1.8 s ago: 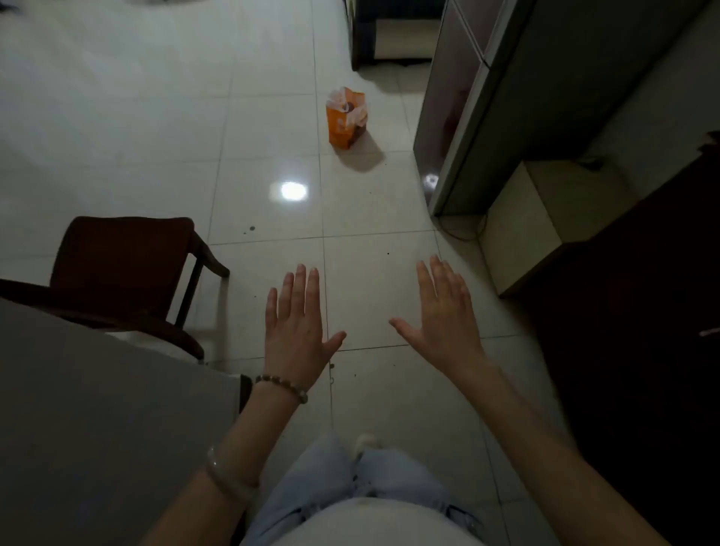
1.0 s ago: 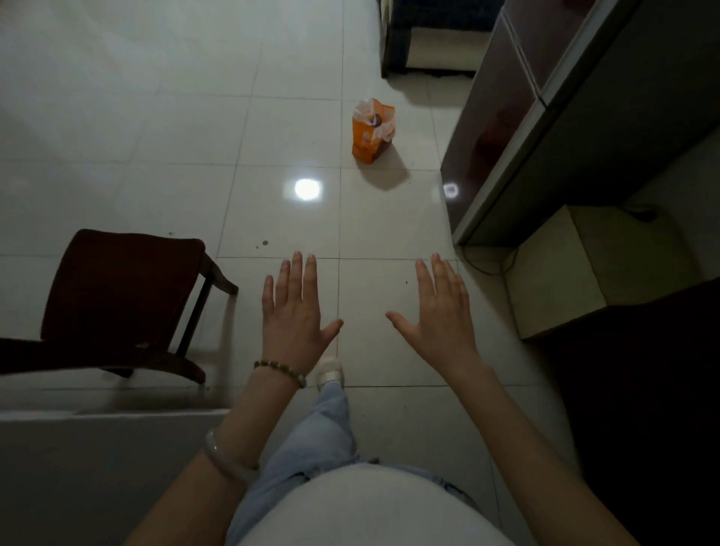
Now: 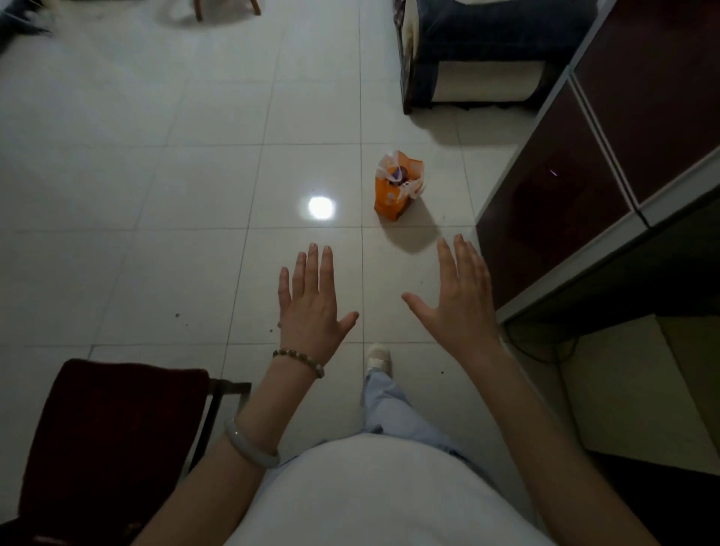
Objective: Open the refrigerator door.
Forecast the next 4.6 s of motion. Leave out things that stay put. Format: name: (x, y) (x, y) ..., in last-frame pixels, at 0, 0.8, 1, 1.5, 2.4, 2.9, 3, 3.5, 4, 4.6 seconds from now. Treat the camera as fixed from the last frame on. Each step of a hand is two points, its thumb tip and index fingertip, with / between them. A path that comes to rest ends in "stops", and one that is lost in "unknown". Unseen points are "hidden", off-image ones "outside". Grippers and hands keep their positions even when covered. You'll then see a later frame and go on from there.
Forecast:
dark red upper refrigerator door: (658, 90) (658, 90) (658, 90) (658, 90) (658, 90) (658, 90) (658, 90) (658, 90) (658, 90) outside
left hand: (358, 308)/(321, 244) (395, 157)/(374, 104) (399, 132)/(386, 78) (388, 70)/(394, 24) (410, 44)/outside (460, 43)/outside (472, 35)/outside outside outside outside
right hand: (402, 292)/(443, 236) (437, 163)/(472, 125) (438, 144)/(476, 108) (411, 77)/(453, 54) (427, 47)/(473, 25) (477, 48)/(534, 25) (492, 46)/(551, 24) (562, 1)/outside outside outside

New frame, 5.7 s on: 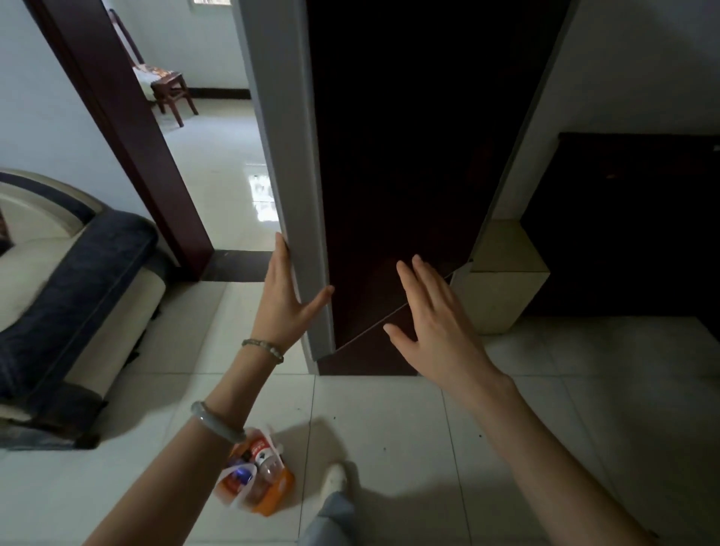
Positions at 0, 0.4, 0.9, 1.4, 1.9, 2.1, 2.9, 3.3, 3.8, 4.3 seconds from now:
dark red upper refrigerator door: (399, 141) (431, 159) (525, 186) (617, 193) (629, 168) (646, 167) (690, 129) (694, 119) stops
left hand: (334, 286)/(280, 230) (396, 367)/(366, 288) (495, 430)/(506, 355) (527, 409)/(550, 341) (531, 335)/(552, 284) (544, 325)/(563, 280) (618, 265)/(611, 219) (627, 252)/(635, 203) stops
right hand: (382, 321)/(398, 256) (410, 376)/(434, 303) (494, 412)/(553, 341) (614, 417)/(716, 366) (575, 374)/(626, 323) (602, 376)/(658, 327) (715, 317)/outside outside outside outside

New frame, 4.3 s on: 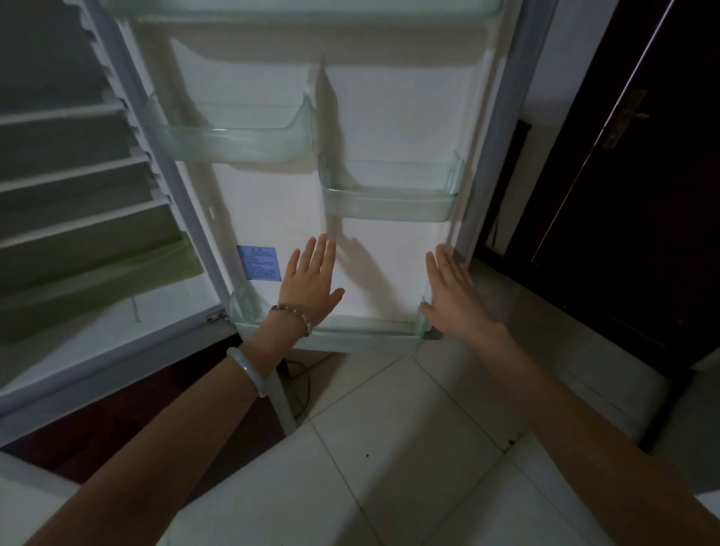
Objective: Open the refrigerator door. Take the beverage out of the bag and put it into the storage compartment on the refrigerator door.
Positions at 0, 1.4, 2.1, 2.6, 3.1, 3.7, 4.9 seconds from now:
left hand: (343, 284)/(329, 239) outside outside outside outside outside outside
right hand: (423, 299)/(432, 249) outside outside outside outside outside outside

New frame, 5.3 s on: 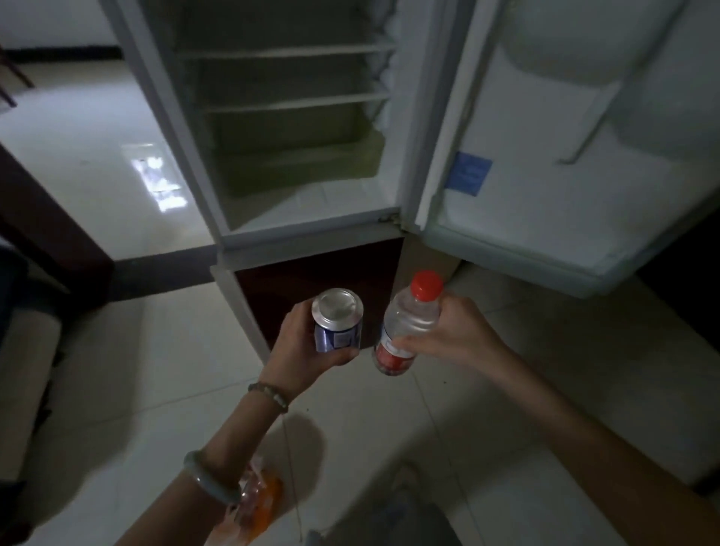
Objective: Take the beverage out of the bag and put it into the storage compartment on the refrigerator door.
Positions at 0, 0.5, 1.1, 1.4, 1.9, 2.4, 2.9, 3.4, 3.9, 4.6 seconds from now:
blue beverage can: (338, 323) (423, 246) (422, 199) (418, 199) (442, 186) (552, 127) outside (705, 64) (690, 78) (674, 77)
red-capped water bottle with red and white label: (407, 324) (514, 216) (463, 184) (453, 188) (464, 189) stops
left hand: (356, 353)/(331, 299) (445, 263)/(418, 227) (432, 217)/(422, 178) (429, 216)/(419, 176) (456, 205)/(443, 167) (561, 148)/(556, 97) outside (715, 90)/(699, 8) (689, 109)/(673, 34) (480, 276)/(470, 222)
right hand: (400, 344)/(397, 323) (500, 232)/(509, 205) (449, 188)/(457, 181) (440, 195)/(448, 187) (468, 185)/(479, 160) (558, 198)/(563, 182) (602, 209)/(602, 194) (628, 234)/(631, 215) (633, 215)/(644, 181) (518, 277)/(516, 237)

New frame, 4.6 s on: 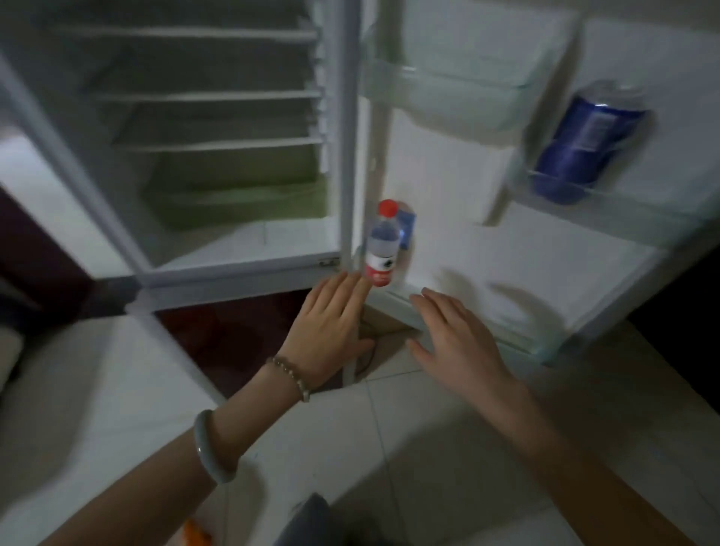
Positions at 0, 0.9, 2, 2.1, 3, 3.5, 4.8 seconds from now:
red-capped water bottle with red label: hidden outside outside outside outside outside (248, 352)
green-capped water bottle: hidden outside (157, 541) (159, 540) (149, 542) (73, 538) (311, 354)
left hand: (370, 350)/(363, 286) outside outside outside outside outside (256, 378)/(245, 327)
right hand: (414, 356)/(418, 308) (113, 526)/(93, 500) (167, 541)/outside (171, 542)/outside (156, 535)/(134, 545) outside/(57, 538) (295, 377)/(311, 335)

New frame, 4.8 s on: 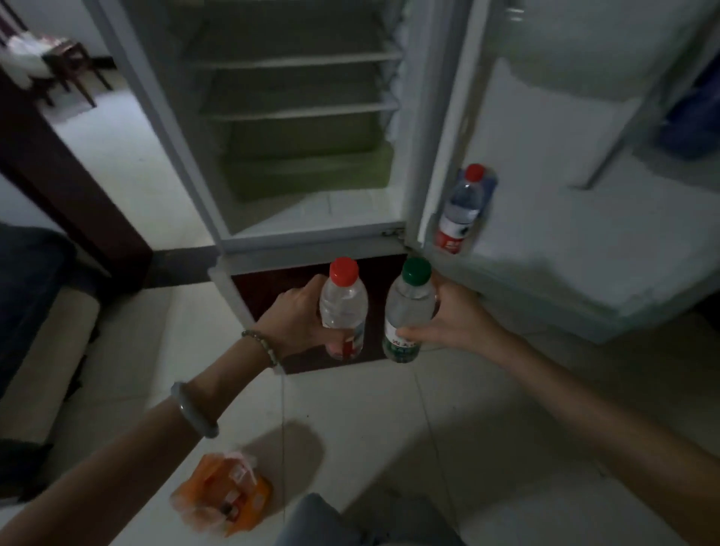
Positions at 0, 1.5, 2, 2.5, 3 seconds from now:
red-capped water bottle with red label: (344, 311) (496, 226) (501, 221) (495, 224) (495, 224)
green-capped water bottle: (408, 311) (540, 238) stops
left hand: (356, 333)/(336, 289) (506, 235)/(489, 224) (509, 239)/(490, 208) (476, 278)/(469, 243) (325, 378)/(306, 330)
right hand: (394, 332)/(402, 295) (521, 242)/(551, 225) (520, 237)/(551, 225) (501, 282)/(514, 251) (359, 357)/(344, 309)

